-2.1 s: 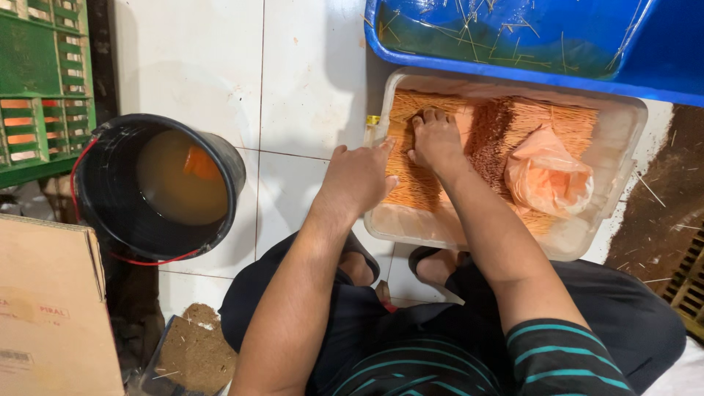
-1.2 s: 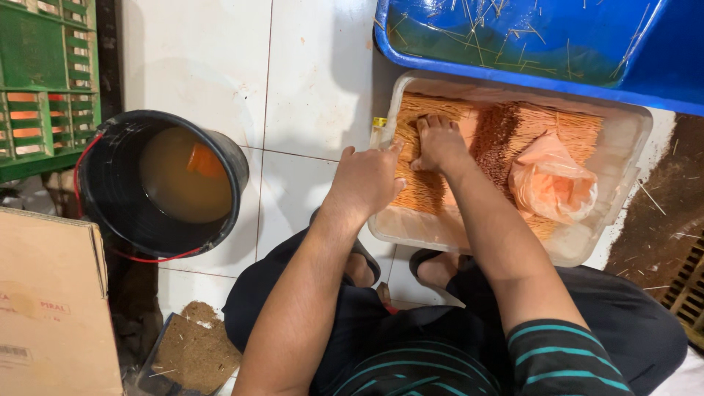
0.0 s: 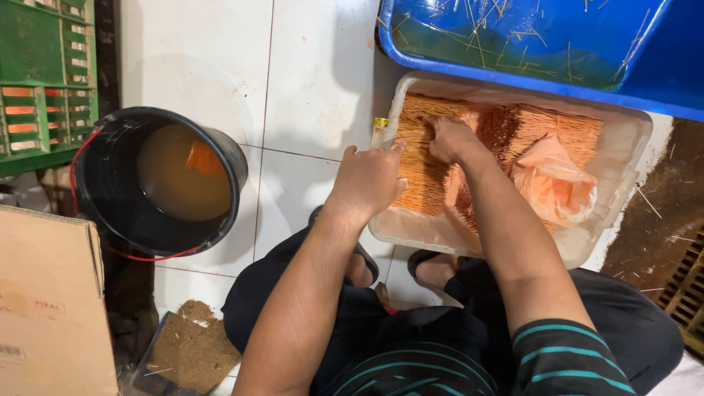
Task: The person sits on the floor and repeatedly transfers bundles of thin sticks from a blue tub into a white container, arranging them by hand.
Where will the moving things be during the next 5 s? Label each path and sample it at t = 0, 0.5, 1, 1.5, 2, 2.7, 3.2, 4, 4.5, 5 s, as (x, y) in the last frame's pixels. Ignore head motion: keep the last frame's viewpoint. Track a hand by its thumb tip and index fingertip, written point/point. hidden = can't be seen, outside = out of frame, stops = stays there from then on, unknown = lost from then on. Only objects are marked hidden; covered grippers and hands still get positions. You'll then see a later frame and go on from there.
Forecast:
right hand: (431, 146)/(427, 117) (431, 128)/(438, 98) (420, 138)/(433, 102) (428, 144)/(430, 113) (432, 125)/(436, 103) (438, 128)/(435, 118) (434, 133)/(426, 121) (470, 108)/(459, 107) (478, 133)/(461, 145) (464, 174)/(462, 169)

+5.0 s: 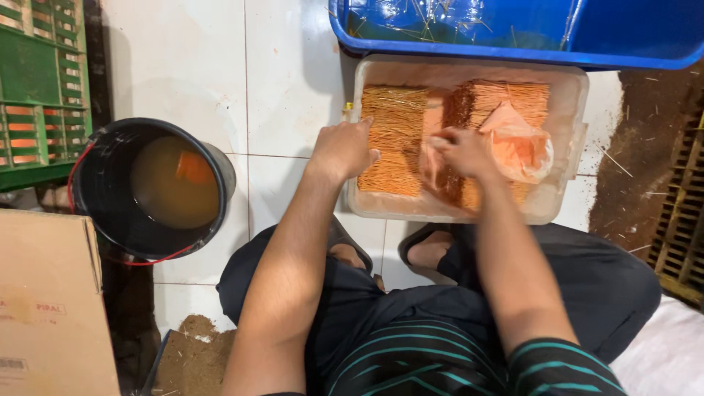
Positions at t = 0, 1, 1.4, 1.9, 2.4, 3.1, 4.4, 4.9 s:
left hand: (377, 155)/(367, 117) (378, 149)/(369, 115) (377, 147)/(368, 118) (378, 147)/(368, 125) (380, 147)/(369, 117) (385, 146)/(374, 112) (374, 150)/(366, 132) (375, 150)/(366, 112)
right hand: (435, 143)/(434, 141) (435, 102)/(435, 98) (417, 87)/(415, 86) (405, 99)/(414, 95) (418, 128)/(423, 124) (494, 138)/(496, 131) (425, 88)/(437, 82) (430, 73)/(426, 80)

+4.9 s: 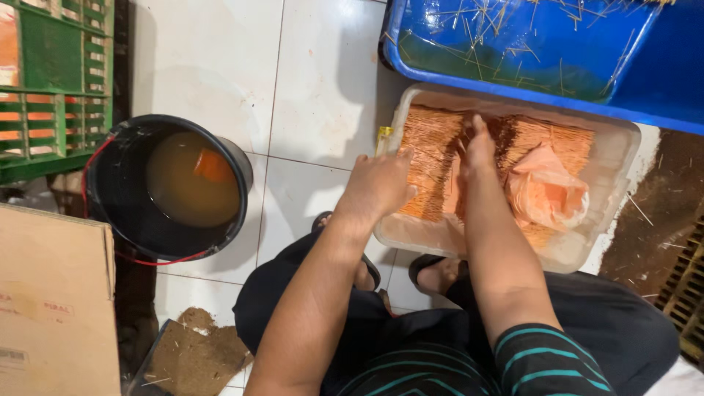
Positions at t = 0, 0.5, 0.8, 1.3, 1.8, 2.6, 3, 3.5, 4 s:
left hand: (413, 190)/(409, 148) (416, 190)/(412, 152) (415, 191)/(409, 153) (413, 194)/(407, 159) (411, 192)/(405, 164) (413, 189)/(405, 165) (414, 189)/(406, 162) (414, 186)/(407, 157) (414, 188)/(407, 156)
right hand: (476, 110)/(467, 113) (472, 149)/(454, 164) (450, 171)/(446, 175) (526, 198)/(530, 195) (499, 197)/(501, 196) (443, 198)/(445, 196) (497, 142)/(503, 128) (525, 189)/(525, 182) (456, 186)/(456, 186)

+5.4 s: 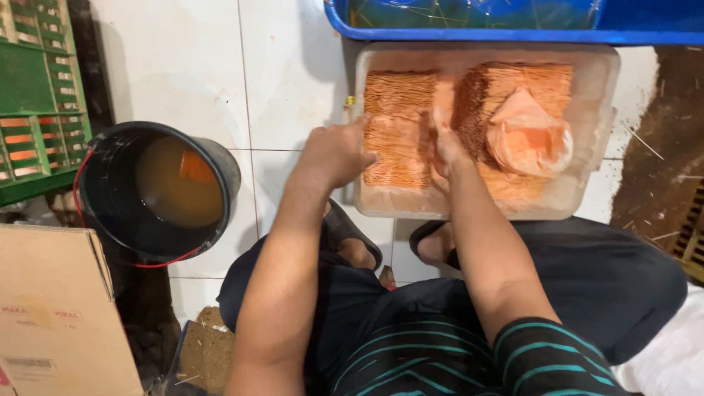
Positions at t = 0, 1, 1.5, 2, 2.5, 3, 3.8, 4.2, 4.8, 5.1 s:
left hand: (378, 158)/(366, 113) (379, 156)/(373, 111) (383, 149)/(376, 104) (384, 156)/(380, 110) (377, 170)/(369, 118) (362, 151)/(321, 101) outside outside outside outside
right hand: (438, 112)/(429, 118) (510, 147)/(512, 143) (426, 157)/(430, 155) (398, 147)/(395, 145) (592, 107)/(601, 77) outside outside outside outside outside

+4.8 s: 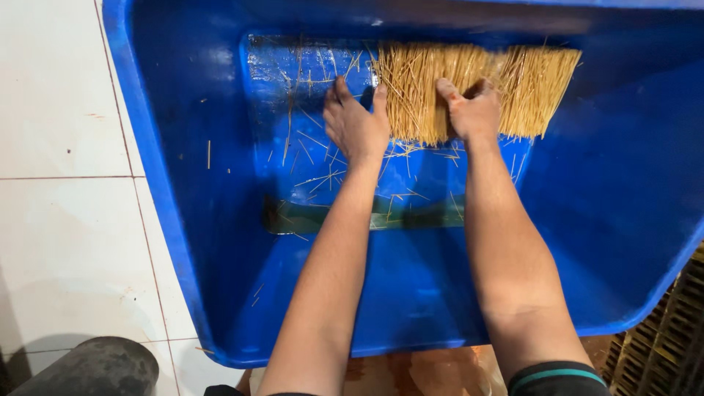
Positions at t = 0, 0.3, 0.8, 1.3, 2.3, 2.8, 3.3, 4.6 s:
bundle of thin yellow sticks: (429, 92) (407, 92) (424, 114) (435, 221) (389, 320) (356, 335) (316, 298) outside
left hand: (384, 89)/(337, 77) (399, 76)/(357, 77) (422, 120)/(406, 95) (432, 234)/(416, 186) (387, 367)/(374, 334) (335, 356)/(328, 334) (323, 303)/(321, 301) outside/(297, 387)
right hand: (441, 83)/(485, 84) (403, 92)/(434, 72) (437, 121)/(427, 102) (448, 226)/(439, 196) (409, 333)/(385, 286) (341, 348)/(334, 309) (318, 310)/(318, 287) (308, 320)/(316, 285)

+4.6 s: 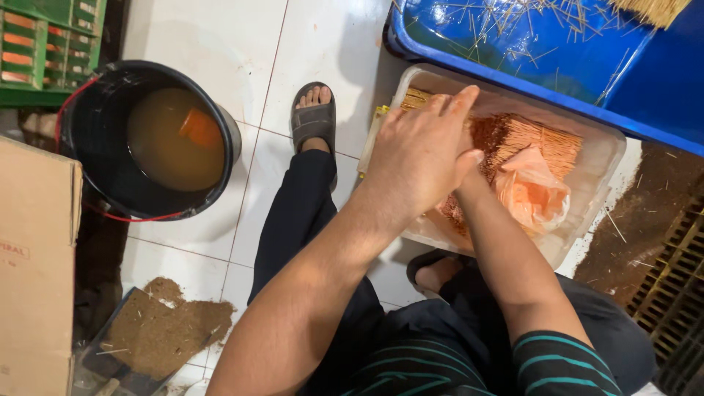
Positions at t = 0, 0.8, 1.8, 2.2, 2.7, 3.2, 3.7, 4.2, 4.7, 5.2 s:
left hand: (478, 155)/(468, 83) (458, 142)/(448, 75) (455, 143)/(449, 78) (452, 145)/(443, 81) (460, 149)/(453, 83) (463, 163)/(460, 99) (459, 167)/(457, 104) (450, 169)/(449, 110) (449, 166)/(445, 110) (441, 163)/(440, 110)
right hand: (418, 121)/(429, 99) (429, 111)/(439, 98) (420, 120)/(425, 104) (479, 104)/(473, 104) (483, 122)/(448, 124) (473, 158)/(451, 164) (449, 179)/(445, 184) (400, 207)/(404, 181) (397, 201)/(401, 183) (398, 172)/(408, 152)

